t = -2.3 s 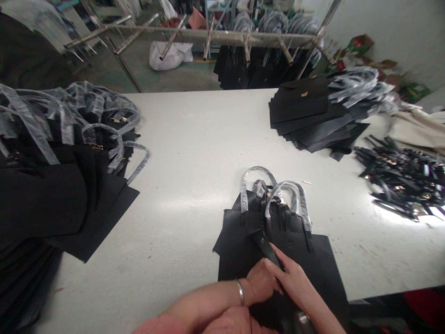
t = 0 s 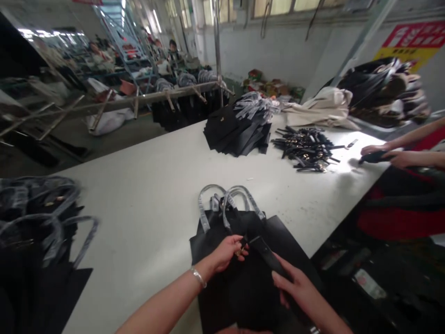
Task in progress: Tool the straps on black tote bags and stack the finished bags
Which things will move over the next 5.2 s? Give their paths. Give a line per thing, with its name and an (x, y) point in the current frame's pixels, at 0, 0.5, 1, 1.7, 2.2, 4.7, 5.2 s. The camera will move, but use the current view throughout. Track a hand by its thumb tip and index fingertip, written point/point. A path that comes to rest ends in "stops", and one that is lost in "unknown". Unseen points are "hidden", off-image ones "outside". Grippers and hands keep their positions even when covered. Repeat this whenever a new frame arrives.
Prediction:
black electric thread trimmer: (273, 261) (266, 266) (260, 252) (269, 262) (268, 249) (233, 259) (272, 248)
black tote bag panel with strap: (250, 278) (247, 281) (245, 259) (246, 247) (245, 243) (243, 249) (246, 257)
left hand: (247, 244)/(248, 242) (242, 248)/(245, 244) (243, 245)/(243, 240) (249, 246)/(247, 240) (248, 249)/(248, 243) (228, 263)/(227, 249) (230, 218)/(235, 215)
right hand: (271, 268)/(269, 250) (262, 267)/(260, 251) (263, 269)/(257, 249) (269, 272)/(258, 254) (269, 272)/(259, 251) (234, 278)/(231, 256) (269, 259)/(275, 245)

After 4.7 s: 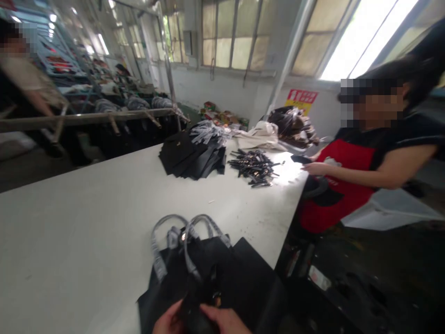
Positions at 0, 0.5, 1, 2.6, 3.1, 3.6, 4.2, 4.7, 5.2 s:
black electric thread trimmer: (195, 314) (239, 278) (240, 276) hidden hidden (308, 273) (255, 273) (251, 267) (237, 281)
black tote bag panel with strap: (209, 292) (212, 303) (211, 305) (221, 247) (278, 255) (223, 283) (224, 300) (223, 306) (223, 306)
left hand: (190, 321)/(189, 300) (191, 255)/(197, 250) (182, 252)/(182, 243) (228, 255)/(230, 253) (244, 256)/(237, 263) (198, 288)/(210, 274) (232, 307)/(234, 279) (232, 306)/(234, 279) (233, 309)/(234, 290)
right hand: outside/(193, 311) (237, 293)/(242, 272) (239, 288)/(244, 273) unknown

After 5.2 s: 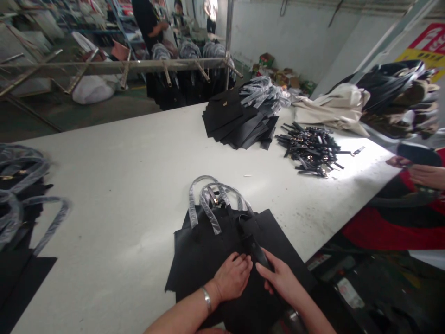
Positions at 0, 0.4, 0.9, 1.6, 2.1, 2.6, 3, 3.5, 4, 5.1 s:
black electric thread trimmer: (261, 259) (259, 260) (247, 269) (228, 253) (278, 265) (277, 266) (265, 236) (267, 233) (267, 242) (221, 256)
black tote bag panel with strap: (240, 269) (240, 269) (240, 269) (240, 269) (251, 272) (137, 285) (71, 282) stops
left hand: (250, 277)/(254, 263) (249, 289)/(253, 275) unknown
right hand: (257, 261)/(258, 248) (251, 259)/(253, 247) (244, 277)/(243, 259) (231, 267)/(232, 244) (273, 279)/(283, 260) (272, 274)/(276, 259) (255, 227)/(257, 231) (257, 224)/(260, 228) (260, 242)/(263, 236) (221, 265)/(222, 247)

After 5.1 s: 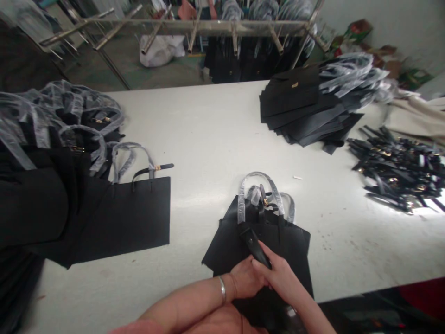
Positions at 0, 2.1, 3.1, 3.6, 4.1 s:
black electric thread trimmer: (257, 250) (227, 221) hidden hidden (241, 245)
left hand: (264, 283)/(265, 282) (265, 283)/(265, 280) (223, 229)/(222, 226) unknown
right hand: (258, 260)/(257, 241) (225, 226)/(231, 215) unknown

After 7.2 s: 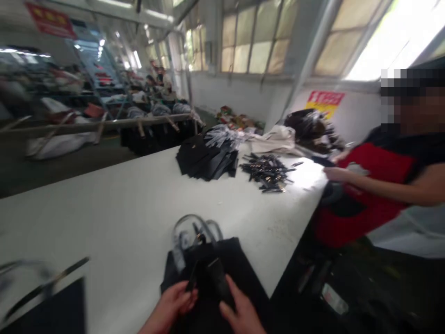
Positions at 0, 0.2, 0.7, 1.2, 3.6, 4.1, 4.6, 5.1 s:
black electric thread trimmer: (222, 284) (221, 297) (219, 288) (219, 294) hidden (269, 274) (258, 269) (256, 265)
black tote bag panel with strap: (212, 292) (211, 326) (211, 327) (210, 323) (248, 269) (215, 299) stops
left hand: (197, 296)/(201, 290) (198, 291)/(203, 282) (196, 296)/(204, 279) (192, 289)/(201, 291) (210, 264)/(211, 273) (215, 291)/(221, 282) (246, 311)/(248, 281) (248, 312)/(250, 283)
right hand: (223, 307)/(226, 280) (223, 310)/(223, 285) (216, 298)/(216, 279) (218, 303)/(220, 284) unknown

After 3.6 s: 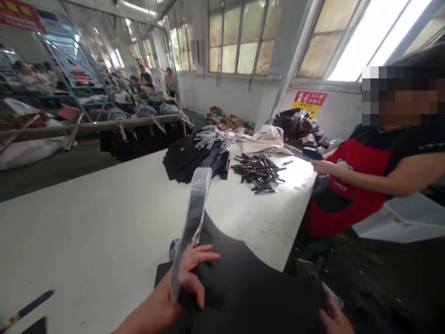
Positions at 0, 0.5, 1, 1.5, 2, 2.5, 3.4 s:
black electric thread trimmer: hidden (266, 283) (255, 278) (253, 274) (251, 265) (248, 290) (228, 286)
black tote bag panel with strap: (243, 288) (210, 319) stops
left hand: (200, 289)/(202, 298) (209, 311)/(216, 299) (244, 327)/(245, 293) (246, 329)/(247, 295) (246, 330)/(247, 296) (244, 332)/(247, 311) outside

